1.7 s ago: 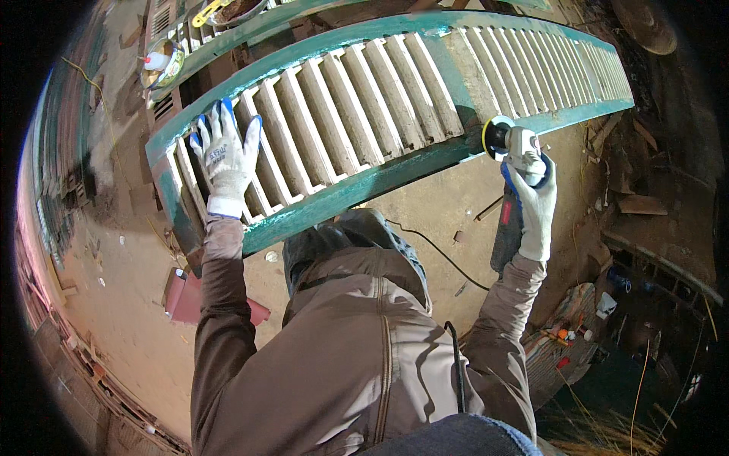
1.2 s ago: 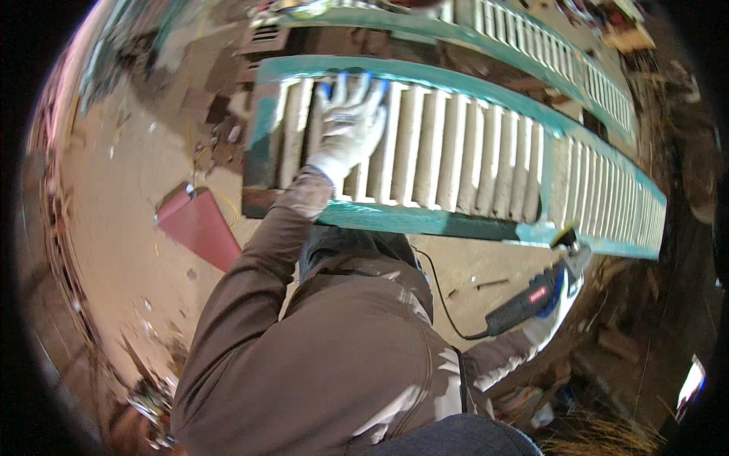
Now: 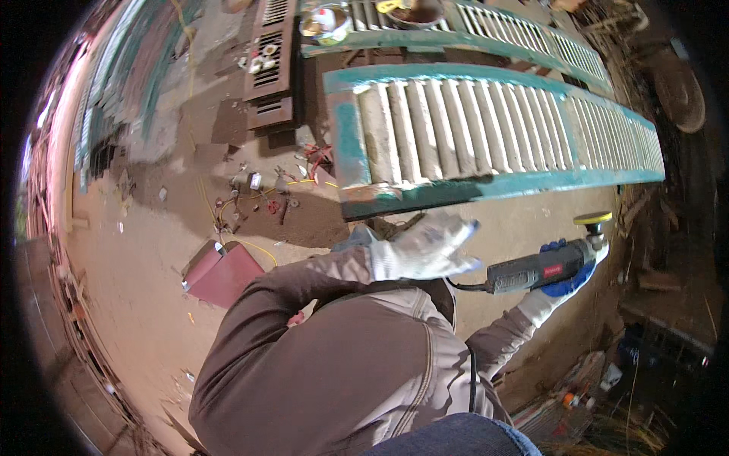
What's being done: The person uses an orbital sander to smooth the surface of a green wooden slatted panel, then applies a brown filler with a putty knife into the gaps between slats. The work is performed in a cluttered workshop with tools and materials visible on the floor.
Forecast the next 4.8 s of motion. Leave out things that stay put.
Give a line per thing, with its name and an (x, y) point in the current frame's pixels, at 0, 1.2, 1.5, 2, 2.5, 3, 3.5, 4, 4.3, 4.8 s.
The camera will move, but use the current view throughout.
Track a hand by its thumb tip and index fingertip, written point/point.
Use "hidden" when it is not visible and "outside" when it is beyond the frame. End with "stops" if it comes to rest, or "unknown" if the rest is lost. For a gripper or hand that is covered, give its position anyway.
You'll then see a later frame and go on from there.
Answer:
grey electric sander with round pad: (549, 264) (356, 104) (358, 98) (340, 119) stops
metal bowl of brown filler: (413, 13) (413, 13) (413, 13) (411, 6) (471, 4) (530, 190) (547, 270) (563, 295) (570, 319) (562, 316)
yellow-handled putty knife: (394, 5) (394, 5) (394, 5) (394, 5) outside (514, 196) (538, 317) (577, 347) (571, 351) (567, 351)
left hand: (464, 261)/(470, 225) (364, 149)/(324, 117) (368, 152)/(324, 120) (350, 197)/(290, 190) (453, 165)/(417, 130) (472, 174)/(484, 159) (509, 256)/(509, 221) (531, 289)/(527, 255) (548, 311)/(544, 272) (532, 312)/(532, 273)
right hand: (594, 262)/(579, 239) (446, 158)/(474, 140) (469, 113)/(489, 92) (415, 31)/(411, 26) (487, 37)/(484, 33) (538, 244)/(544, 227) (524, 277)/(541, 259) (555, 319)/(572, 313) (558, 321)/(567, 313) (553, 318)/(563, 308)

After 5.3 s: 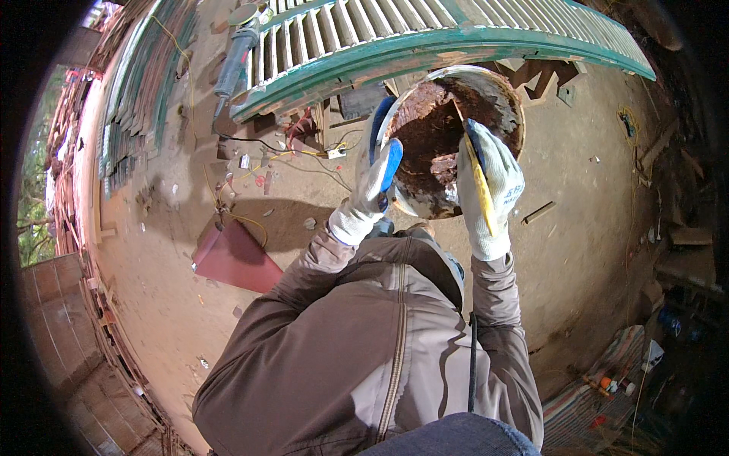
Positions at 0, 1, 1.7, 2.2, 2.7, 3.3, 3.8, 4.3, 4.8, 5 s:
metal bowl of brown filler: (451, 140) (435, 164) (435, 165) (435, 163) (443, 169) (400, 169) (329, 177) (242, 206) (224, 198) (225, 192)
yellow-handled putty knife: (476, 169) (501, 172) (419, 223) (436, 214) (430, 206) (474, 175) (387, 170) (251, 154) (254, 172) (237, 160)
left hand: (397, 153)/(389, 105) (388, 155)/(383, 120) (384, 161)/(377, 120) (369, 162)/(373, 125) (431, 164)/(413, 125) (351, 170)/(360, 157) (284, 202)/(286, 182) (209, 220)/(218, 210) (188, 207)/(196, 198) (186, 200)/(197, 191)
right hand: (470, 147)/(472, 125) (484, 160)/(489, 136) (425, 202)/(426, 173) (436, 187)/(430, 162) (438, 190)/(438, 157) (473, 175)/(469, 156) (392, 184)/(386, 166) (271, 140)/(264, 126) (273, 162)/(274, 149) (262, 146)/(262, 130)

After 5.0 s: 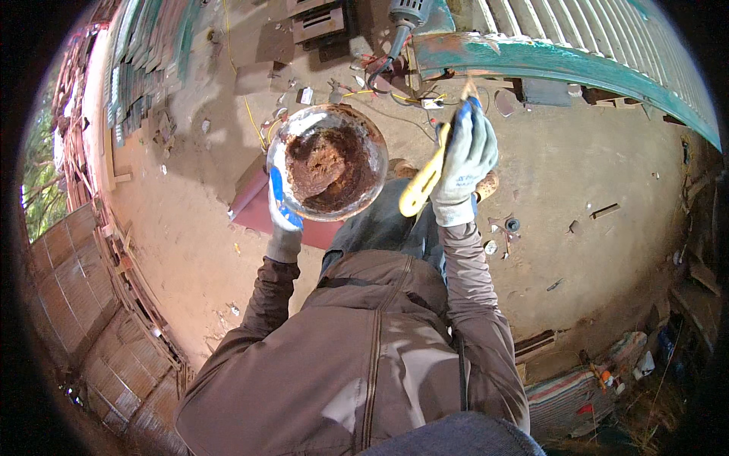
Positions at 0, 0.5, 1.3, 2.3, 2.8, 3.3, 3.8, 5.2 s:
metal bowl of brown filler: (328, 162) (315, 153) (312, 144) (300, 150) (292, 150) (271, 137) (278, 136) (293, 129)
yellow-handled putty knife: (437, 160) (394, 140) (439, 122) (426, 176) (466, 156) (396, 108) (409, 127) (414, 123)
left hand: (268, 178)/(280, 159) (261, 171)/(271, 147) (253, 164)/(265, 138) (245, 170)/(255, 147) (240, 166)/(259, 146) (222, 148)/(237, 128) (229, 142)/(244, 126) (241, 134)/(260, 117)
right hand: (445, 125)/(462, 107) (415, 118)/(427, 95) (455, 115)/(471, 100) (432, 154)/(442, 131) (457, 130)/(476, 119) (409, 97)/(426, 95) (413, 116)/(433, 105) (418, 116)/(435, 99)

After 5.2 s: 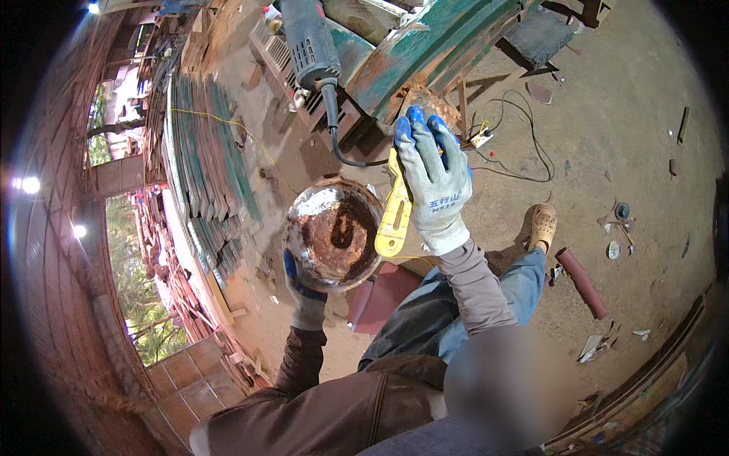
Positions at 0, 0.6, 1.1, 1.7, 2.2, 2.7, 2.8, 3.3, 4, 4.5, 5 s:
metal bowl of brown filler: (334, 235) (331, 239) (324, 239) (315, 238) (321, 234) (319, 233) (319, 233) (319, 231) (360, 238) (375, 251) (318, 277)
yellow-handled putty knife: (404, 169) (405, 186) (385, 170) (407, 206) (395, 212) (408, 209) (431, 205) (414, 207) (547, 226) (529, 196) (419, 185)
right hand: (407, 159)/(402, 130) (408, 165)/(408, 127) (403, 144)/(410, 108) (406, 186)/(424, 140) (392, 196)/(392, 175) (403, 190)/(404, 164) (421, 184)/(428, 155) (407, 189)/(410, 164) (511, 238)/(512, 208) (484, 178)/(484, 140) (425, 157)/(414, 141)

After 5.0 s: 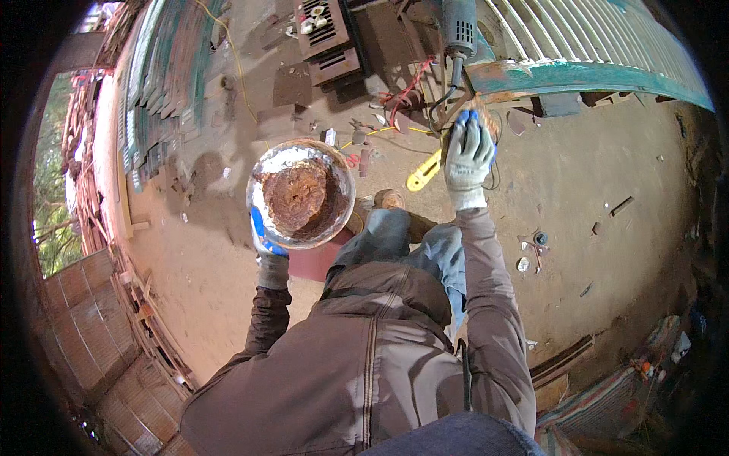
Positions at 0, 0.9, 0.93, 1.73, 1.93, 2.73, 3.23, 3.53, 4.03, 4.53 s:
metal bowl of brown filler: (301, 194) (384, 120) (386, 119) (605, 229) (611, 233) (633, 79) (630, 35) (644, 28) (656, 46) (653, 42)
yellow-handled putty knife: (444, 153) (527, 227) (525, 239) (597, 263) (579, 259) (650, 217) (653, 199) (668, 178) (678, 158) (657, 134)
left hand: (255, 211)/(263, 192) (319, 165)/(314, 134) (326, 163)/(319, 130) (554, 206)/(545, 145) (580, 212)/(566, 163) (585, 32)/(577, 14) (601, 2)/(596, 9) (620, 7)/(612, 11) (643, 16)/(631, 12) outside
right hand: (457, 137)/(460, 123) (499, 189)/(506, 165) (503, 200)/(512, 177) (588, 238)/(606, 218) (581, 249)/(604, 221) (647, 214)/(644, 200) (650, 196)/(648, 183) (668, 165)/(663, 160) (678, 148)/(673, 143) (654, 123)/(663, 112)

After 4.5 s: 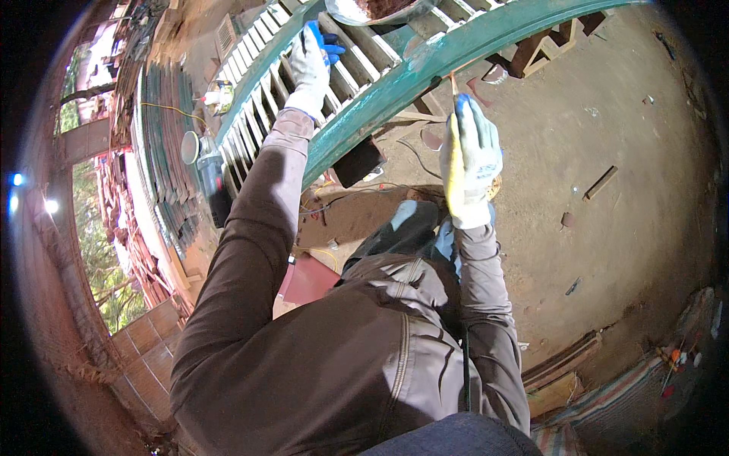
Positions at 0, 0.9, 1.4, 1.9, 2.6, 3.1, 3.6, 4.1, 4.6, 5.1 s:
yellow-handled putty knife: (454, 148) (420, 103) (412, 140) (374, 155) (415, 131) (421, 125) (402, 130) (389, 139) (459, 133) (451, 149)
left hand: (303, 25)/(319, 22) (330, 22)/(334, 16) (326, 22)/(340, 20) (323, 23)/(334, 21) (309, 14)/(329, 15) (308, 10)/(326, 15) (303, 9)/(321, 14) (304, 12)/(323, 16) stops
right hand: (454, 129)/(461, 100) (437, 103)/(447, 82) (420, 138)/(430, 104) (395, 149)/(399, 122) (413, 118)/(427, 104) (419, 111)/(432, 99) (402, 118)/(415, 102) (390, 128)/(397, 112) (428, 130)/(436, 115) (442, 118)/(462, 106)

